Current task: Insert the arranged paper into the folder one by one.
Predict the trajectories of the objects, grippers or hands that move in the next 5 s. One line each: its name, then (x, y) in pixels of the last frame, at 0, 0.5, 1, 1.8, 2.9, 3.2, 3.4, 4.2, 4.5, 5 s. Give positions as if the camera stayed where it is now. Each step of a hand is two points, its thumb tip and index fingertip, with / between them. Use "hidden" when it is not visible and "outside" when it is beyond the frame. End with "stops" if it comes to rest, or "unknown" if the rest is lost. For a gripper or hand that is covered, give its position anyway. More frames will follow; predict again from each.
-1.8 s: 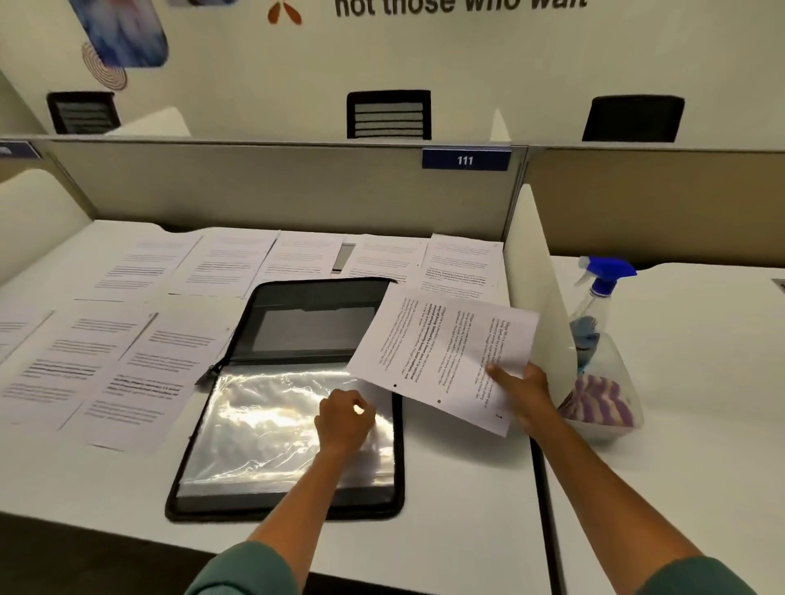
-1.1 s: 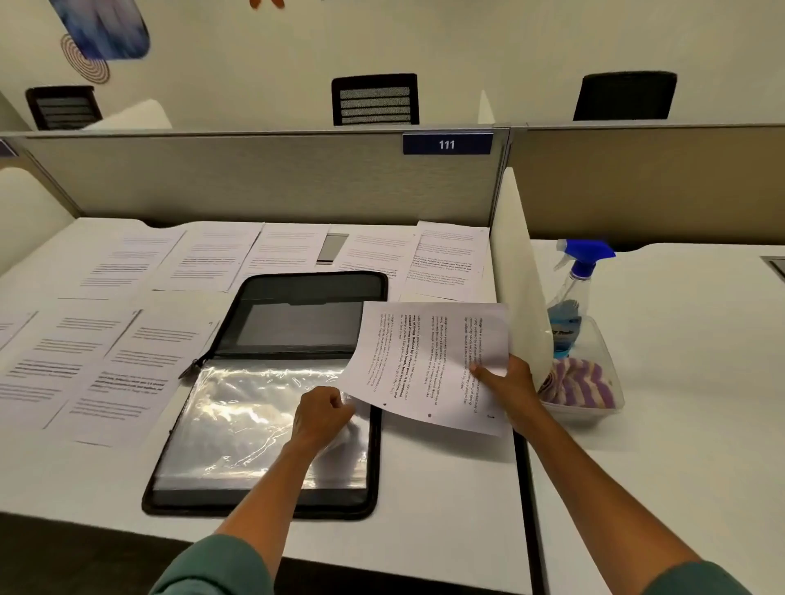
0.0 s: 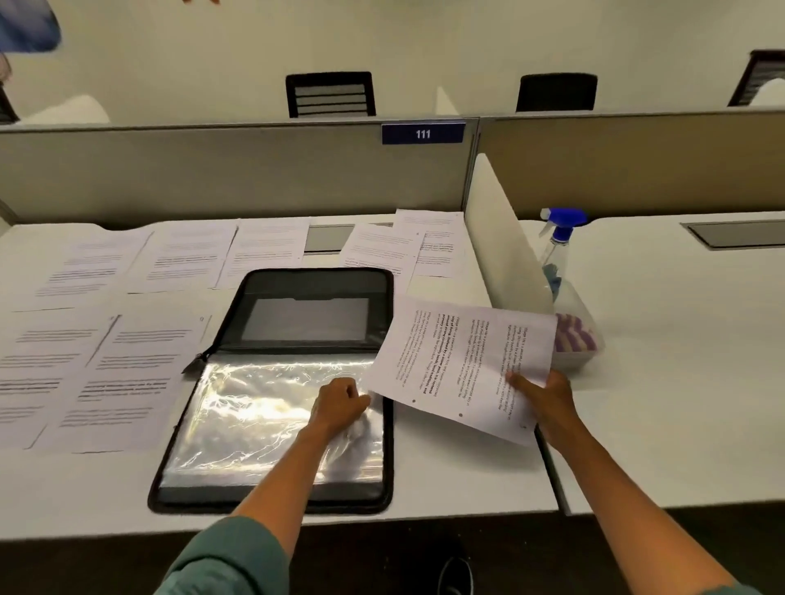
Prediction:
printed paper sheet: (464, 366) (473, 401) (463, 400) (454, 435) (457, 421) (444, 417) (440, 419) (433, 406) (423, 405) (414, 409)
black folder with clear sleeves: (291, 378) (280, 382) (282, 382) (294, 377) (297, 374) (297, 377) (299, 378) (312, 373) (309, 381) (304, 383)
left hand: (364, 399)/(353, 403) (360, 414)/(350, 416) (367, 420)/(357, 424) (378, 428)/(370, 433) (373, 398)/(365, 406) (376, 407)/(370, 407) (378, 408)/(376, 403) (382, 415)/(379, 400) (378, 427)/(375, 417) (375, 445)/(349, 453)
right hand: (507, 375)/(516, 360) (519, 417)/(535, 402) (510, 408)/(525, 389) (493, 426)/(533, 389) (373, 442)/(362, 400) (368, 442)/(350, 408) (362, 443)/(347, 403) (349, 420)/(341, 374) (340, 415)/(335, 383) (368, 455)/(345, 408)

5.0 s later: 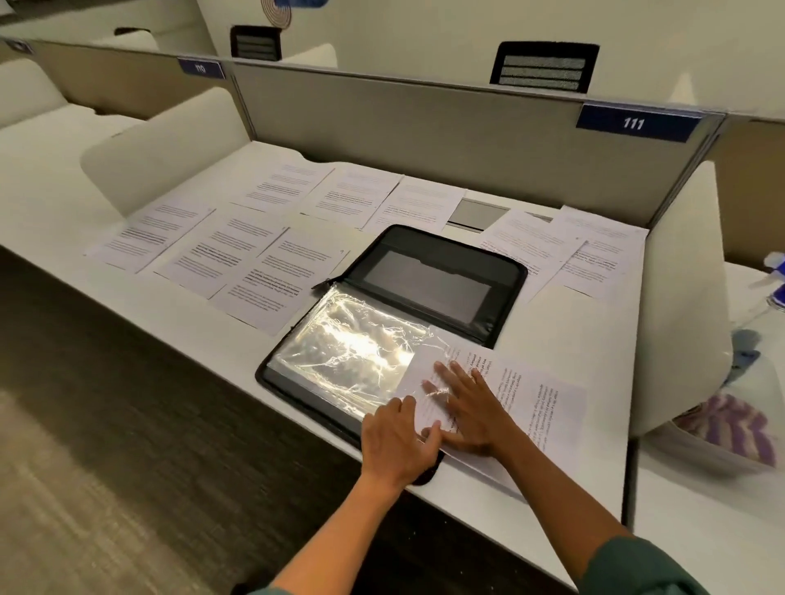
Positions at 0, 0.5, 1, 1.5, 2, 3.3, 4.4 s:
printed paper sheet: (488, 411) (476, 409) (463, 400) (456, 390) (442, 384) (405, 376) (374, 364)
black folder with clear sleeves: (395, 337) (395, 339) (400, 342) (408, 342) (412, 348) stops
left hand: (435, 424)/(410, 418) (342, 397)/(326, 381) (328, 379)/(302, 354) (324, 368)/(299, 350) (327, 365)/(299, 347) (333, 353)/(293, 334) (323, 362)/(276, 335)
right hand: (425, 429)/(423, 378) (417, 409)/(420, 369) (413, 412)/(412, 370) (419, 409)/(425, 365) (414, 396)/(425, 358) (394, 392)/(396, 351) (381, 383)/(385, 350)

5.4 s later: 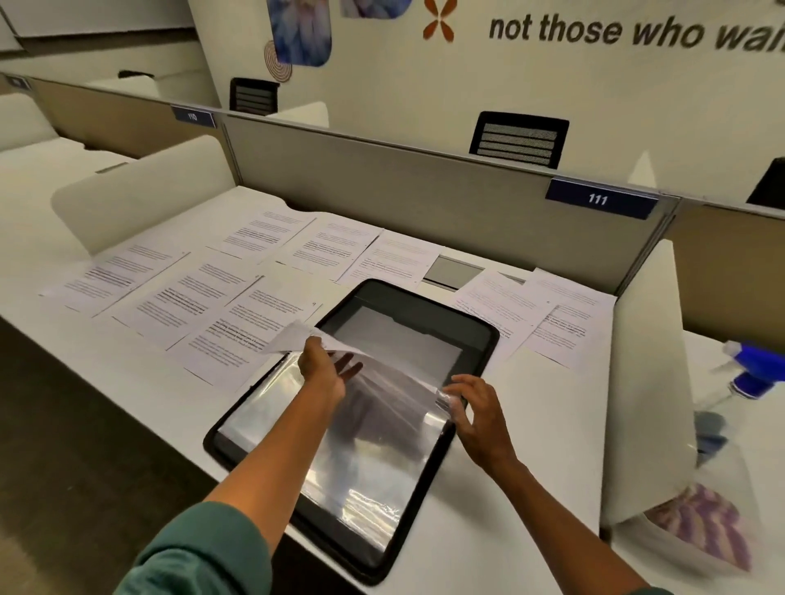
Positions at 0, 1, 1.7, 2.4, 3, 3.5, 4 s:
printed paper sheet: (362, 368) (400, 340) (429, 355) stops
printed paper sheet: (261, 233) (261, 233) (261, 233) (261, 233) (261, 233) (263, 229) (258, 214)
black folder with clear sleeves: (362, 407) (369, 411) (454, 389) stops
left hand: (323, 340)/(333, 343) (380, 374)/(364, 336) (203, 333)/(197, 309) (173, 266)/(178, 249) (233, 246)/(237, 232) (238, 245)/(241, 232) (231, 236)/(226, 223)
right hand: (452, 397)/(444, 391) (413, 388)/(436, 348) (237, 328)/(263, 293) (223, 251)/(254, 234) (263, 232)/(293, 218) (265, 230)/(290, 210) (267, 216)/(295, 204)

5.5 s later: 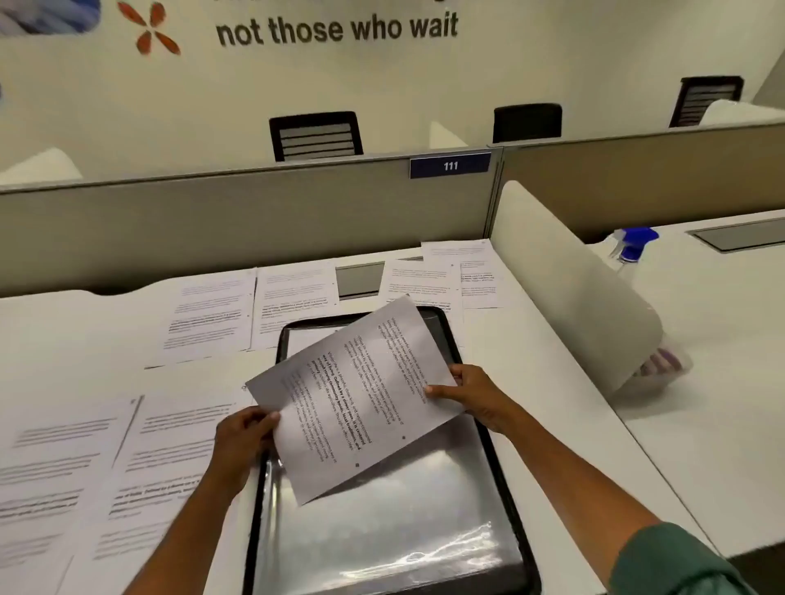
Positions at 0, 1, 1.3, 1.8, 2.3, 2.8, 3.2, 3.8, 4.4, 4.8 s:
printed paper sheet: (353, 395) (466, 389) (503, 389) (519, 383) (546, 384) (568, 401) (601, 411) (605, 462) (592, 481) (586, 484)
black folder with clear sleeves: (383, 460) (383, 460) (386, 455) (405, 449) (434, 450) (427, 447) (433, 447) (430, 449) stops
left hand: (278, 419)/(279, 415) (445, 457)/(411, 424) (506, 516)/(438, 444) (467, 478)/(449, 447) (475, 460)/(491, 472) (465, 461)/(472, 468) (474, 456)/(480, 460) (490, 467)/(492, 469) (491, 481)/(493, 484) (492, 478)/(495, 484)
right hand: (426, 393)/(427, 379) (520, 382)/(519, 371) (563, 384)/(552, 375) (588, 382)/(556, 371) (598, 378)/(590, 368) (620, 391)/(618, 379) (679, 393)/(628, 385) (674, 456)/(641, 443) (617, 441)/(624, 391) (557, 494)/(524, 438)

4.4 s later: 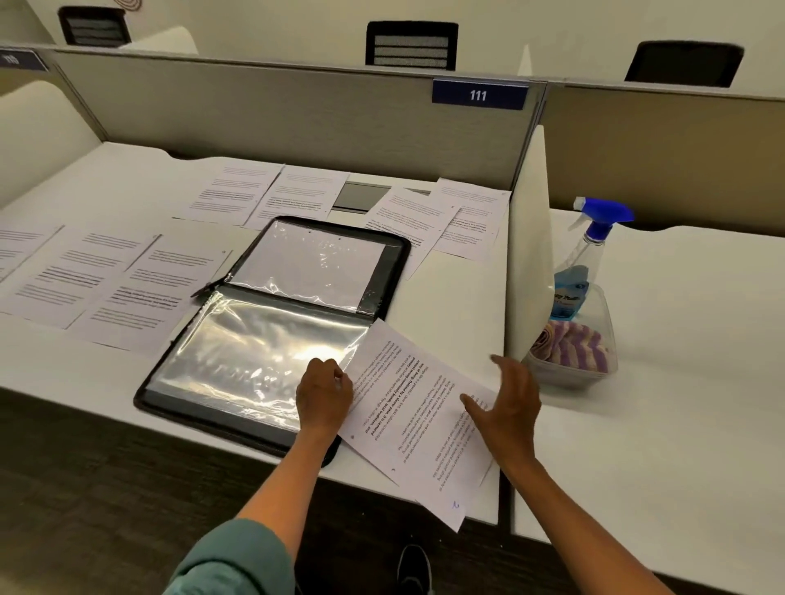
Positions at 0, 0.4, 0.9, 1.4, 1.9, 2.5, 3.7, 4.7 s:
printed paper sheet: (420, 417) (423, 421) (423, 418) (411, 406) (401, 398) (382, 387) (355, 375) (354, 372)
left hand: (339, 380)/(338, 382) (340, 378)/(338, 382) (339, 376)/(339, 377) (335, 377)/(335, 371) (323, 393)/(320, 387) (321, 411)/(315, 407) (230, 415)/(224, 368) (221, 405)/(227, 392)
right hand: (463, 397)/(494, 359) (381, 411)/(387, 362) (340, 402)/(345, 357) (328, 410)/(321, 368) (333, 405)/(324, 365) (308, 406)/(307, 379) (283, 399)/(268, 375) (289, 403)/(265, 383)

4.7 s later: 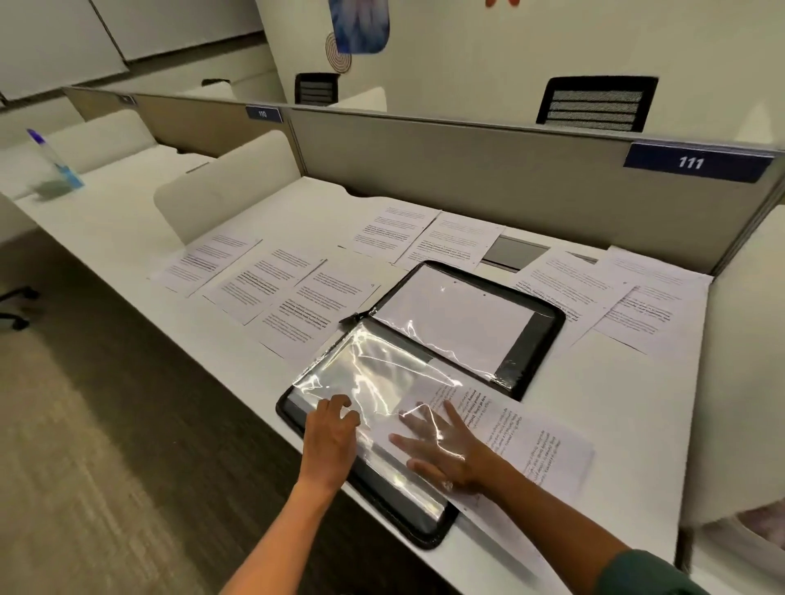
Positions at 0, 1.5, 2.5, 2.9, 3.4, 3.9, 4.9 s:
printed paper sheet: (481, 451) (446, 425) (404, 373) (405, 351) (410, 336) (419, 311) (450, 306)
black folder with clear sleeves: (421, 384) (429, 383) (407, 389) (387, 382) (390, 379) (397, 374) (416, 361)
left hand: (345, 438)/(353, 428) (361, 427)/(371, 430) (359, 390)/(363, 389) (380, 314)/(382, 319) (390, 306)/(390, 305) (417, 280)/(422, 267) (395, 300)/(379, 278)
right hand: (407, 460)/(388, 431) (466, 455)/(462, 434) (476, 410)/(471, 402) (489, 401)/(501, 375) (465, 376)/(483, 369) (486, 357)/(499, 352) (453, 329)/(473, 295)

